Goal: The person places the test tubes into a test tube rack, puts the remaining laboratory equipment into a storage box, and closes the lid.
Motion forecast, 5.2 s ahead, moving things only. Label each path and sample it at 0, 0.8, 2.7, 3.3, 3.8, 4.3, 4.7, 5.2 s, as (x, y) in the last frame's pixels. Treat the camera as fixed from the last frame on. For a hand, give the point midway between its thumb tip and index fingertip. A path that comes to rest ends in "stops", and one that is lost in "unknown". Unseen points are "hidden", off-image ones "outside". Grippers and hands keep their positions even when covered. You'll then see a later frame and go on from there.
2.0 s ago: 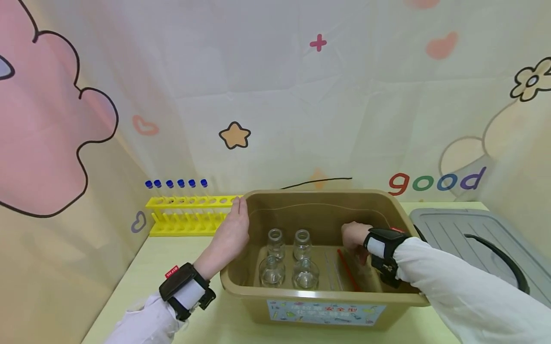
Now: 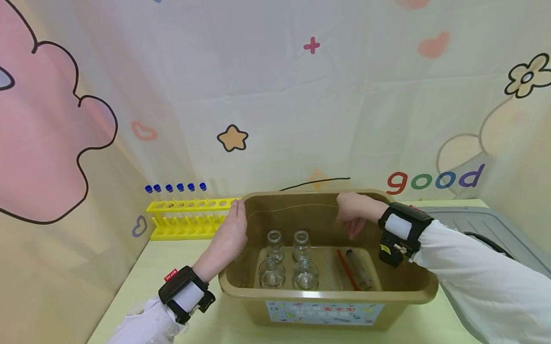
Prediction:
grey box lid with black handle: (482, 239) (482, 239) hidden hidden hidden (473, 216) (410, 212) (348, 223)
left hand: (248, 212) (248, 212) (247, 211) (247, 211) (247, 208) (251, 206) (243, 193) (230, 194)
right hand: (340, 221) (415, 192) unknown

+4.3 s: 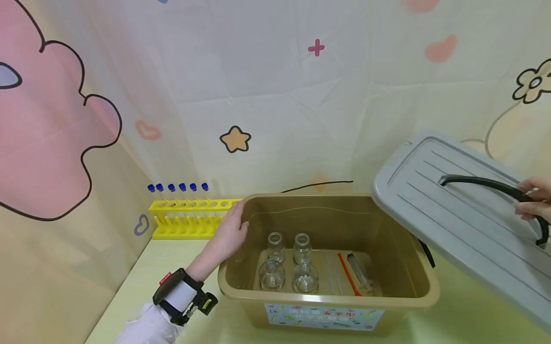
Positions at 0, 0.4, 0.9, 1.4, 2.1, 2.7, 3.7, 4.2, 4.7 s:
grey box lid with black handle: (478, 222) (414, 216) (351, 226) (331, 238) (322, 247) stops
left hand: (253, 207) (245, 194) (231, 195) (229, 204) (236, 212) (241, 220) unknown
right hand: (495, 193) (424, 183) (356, 194) (332, 207) (321, 215) (322, 211) (362, 193) (408, 231) (403, 231)

